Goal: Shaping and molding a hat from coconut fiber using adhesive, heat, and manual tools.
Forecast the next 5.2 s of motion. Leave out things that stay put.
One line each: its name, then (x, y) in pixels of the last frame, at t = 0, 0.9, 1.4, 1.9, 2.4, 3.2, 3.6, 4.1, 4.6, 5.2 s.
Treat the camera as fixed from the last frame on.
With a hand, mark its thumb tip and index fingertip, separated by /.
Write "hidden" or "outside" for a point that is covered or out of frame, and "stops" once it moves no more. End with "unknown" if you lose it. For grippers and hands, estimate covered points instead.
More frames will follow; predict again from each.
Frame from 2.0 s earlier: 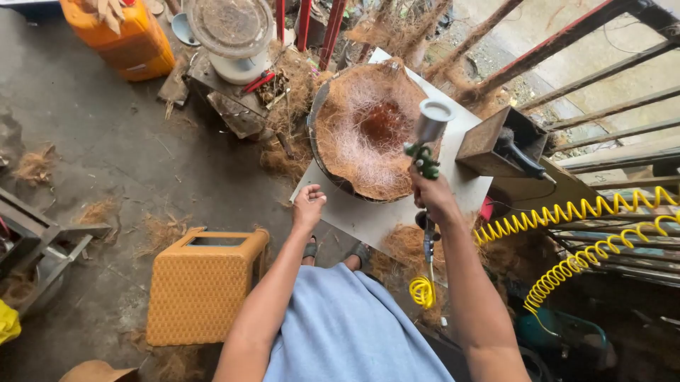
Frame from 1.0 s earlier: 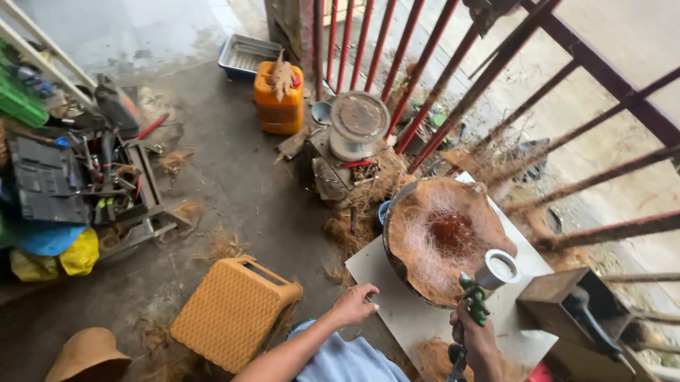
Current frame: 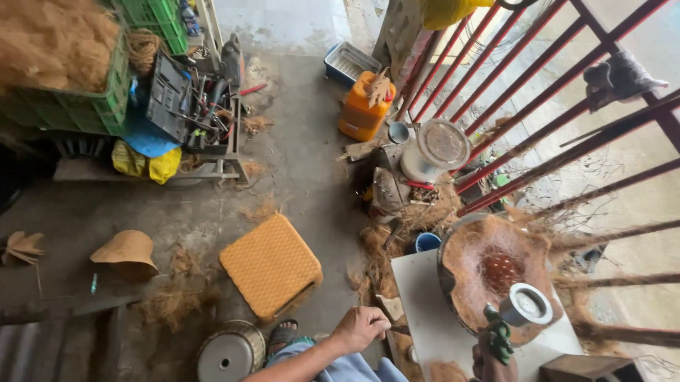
spray gun with metal cup: (503, 329) (484, 366) (456, 364) (441, 356) (462, 368) (515, 375) (512, 379) (503, 375) (513, 362) (519, 349)
left hand: (386, 324)/(386, 333) (316, 317)/(323, 310) (336, 314)/(315, 324) (323, 312)/(322, 318) (344, 316)/(350, 308) (400, 310)/(403, 303) (419, 289)/(417, 278) (437, 267)/(425, 255) (436, 260)/(425, 262) (439, 257)/(430, 259)
right hand: (487, 335)/(481, 335) (450, 360)/(455, 355) (436, 375)/(444, 367) (422, 363)/(432, 362) (442, 376)/(452, 371) (495, 376)/(488, 376) (490, 376)/(484, 375) (485, 372)/(478, 367) (494, 363)/(487, 373) (498, 350)/(487, 365)

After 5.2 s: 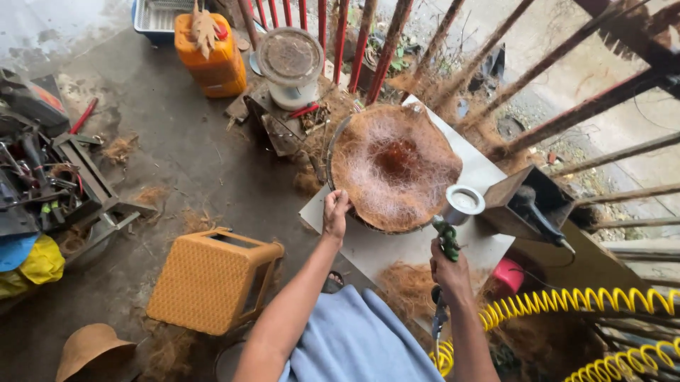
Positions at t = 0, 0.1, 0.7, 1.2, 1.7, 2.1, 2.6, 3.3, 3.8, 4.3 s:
spray gun with metal cup: (449, 228) (440, 229) (408, 218) (405, 201) (416, 210) (393, 189) (402, 137) (442, 131) (470, 129) (487, 181)
unfinished coconut fiber hat: (393, 166) (393, 166) (393, 166) (393, 166) (393, 166) (393, 166) (396, 151) (400, 151) (401, 154) (394, 158)
left hand: (344, 188)/(342, 191) (342, 188)/(340, 190) (341, 188)/(340, 188) (342, 192)/(340, 193) (331, 182)/(334, 186) (324, 178)/(337, 183) (332, 160)/(335, 165) (353, 164)/(354, 150) (351, 160)/(347, 150) (332, 175)/(322, 176)
right hand: (434, 241)/(432, 261) (424, 239)/(425, 271) (400, 234)/(405, 251) (396, 214)/(400, 235) (403, 229)/(409, 252) (384, 206)/(389, 223) (389, 153)/(390, 170) (426, 149)/(429, 154) (457, 145)/(458, 154) (474, 198)/(475, 205)

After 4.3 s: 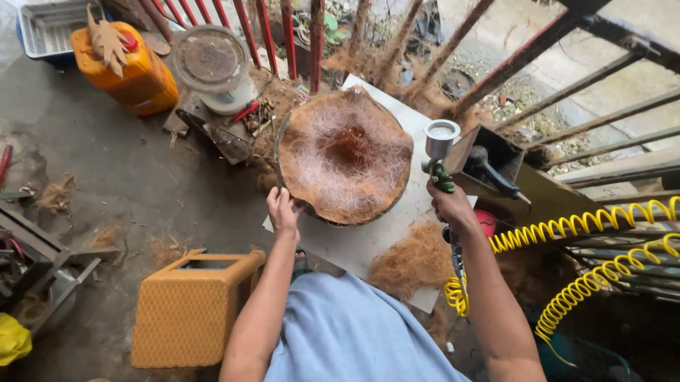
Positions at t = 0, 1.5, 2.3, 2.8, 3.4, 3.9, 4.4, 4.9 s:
spray gun with metal cup: (439, 166) (460, 205) (448, 174) (436, 141) (636, 158) outside outside outside
left hand: (282, 186)/(274, 187) (350, 251)/(344, 247) (360, 255)/(355, 248) (372, 261)/(367, 249) (434, 294)/(445, 267) (496, 326)/(496, 291) (457, 306)/(460, 271) (481, 307)/(481, 268)
right hand: (429, 184)/(432, 192) (449, 227)/(450, 238) (438, 194)/(442, 206) (427, 164)/(432, 179) (620, 172)/(609, 169) outside outside outside

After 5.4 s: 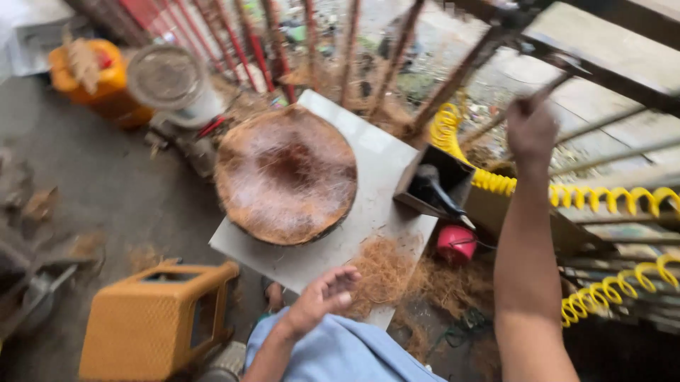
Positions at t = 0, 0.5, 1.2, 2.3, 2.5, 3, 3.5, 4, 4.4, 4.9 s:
black hair dryer: (433, 188) (430, 180) (325, 189) (302, 183) (303, 185) (298, 182) (297, 174) (296, 162) (293, 161) (302, 178)
unfinished coconut fiber hat: (286, 172) (286, 172) (289, 174) (289, 178) (295, 176) (296, 174) (301, 174) (303, 172) (302, 174) (293, 175)
left hand: (348, 300)/(355, 271) (237, 226)/(238, 218) (225, 205)/(240, 214) (235, 213)/(222, 207) (243, 212)/(237, 206) (247, 204)/(238, 203) (248, 204)/(242, 200) (247, 200)/(242, 198) (237, 199)/(241, 201) (248, 222)/(253, 222)
right hand: (516, 107)/(518, 104) (436, 186)/(449, 185) (323, 217)/(320, 216) (294, 214)/(296, 209) (296, 212)/(296, 215) (293, 210)/(293, 212) (291, 205)/(291, 204) (288, 194)/(288, 193) (286, 190)/(287, 191) (294, 207)/(296, 206)

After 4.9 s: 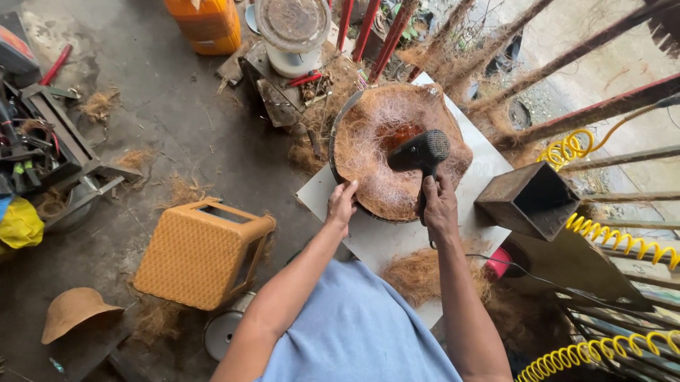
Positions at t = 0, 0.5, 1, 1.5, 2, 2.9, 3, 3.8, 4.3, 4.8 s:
black hair dryer: (423, 153) (428, 188) (429, 185) (434, 180) (424, 187) (401, 132) (407, 134) (424, 140) (436, 104) (427, 105)
left hand: (356, 180)/(350, 182) (366, 184)/(361, 185) (365, 185)/(362, 185) (365, 188)/(364, 187) (365, 186)/(365, 186) (340, 160)/(346, 163) (339, 159)/(344, 163) stops
right hand: (430, 176)/(425, 176) (435, 210)/(432, 210) (434, 208)/(431, 206) (438, 203)/(434, 203) (431, 208)/(427, 207) (410, 154)/(405, 156) (415, 155)/(410, 156) (427, 161)/(423, 164) (436, 126)/(433, 130) (428, 126)/(425, 130)

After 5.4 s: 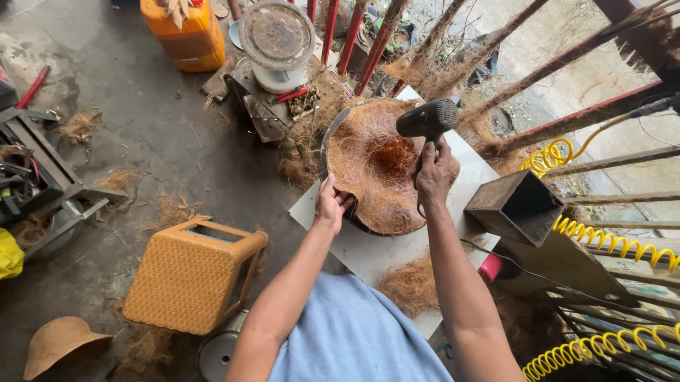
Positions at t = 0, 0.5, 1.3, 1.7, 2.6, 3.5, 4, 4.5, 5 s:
black hair dryer: (430, 120) (409, 161) (459, 191) (450, 196) (460, 195) (453, 197) (419, 179) (442, 114) (402, 121)
left hand: (330, 172)/(330, 172) (330, 173)/(330, 173) (344, 191)/(345, 193) (346, 202)/(350, 201) (348, 203)/(349, 202) (360, 200)/(357, 200) (360, 198)/(357, 198) (358, 200)/(356, 199) (351, 198)/(350, 196)
right hand: (432, 141)/(429, 142) (419, 180)/(417, 181) (465, 212)/(465, 213) (456, 217)/(454, 216) (463, 215)/(461, 218) (459, 219)/(456, 218) (426, 201)/(422, 201) (444, 135)/(439, 135) (408, 142)/(407, 140)

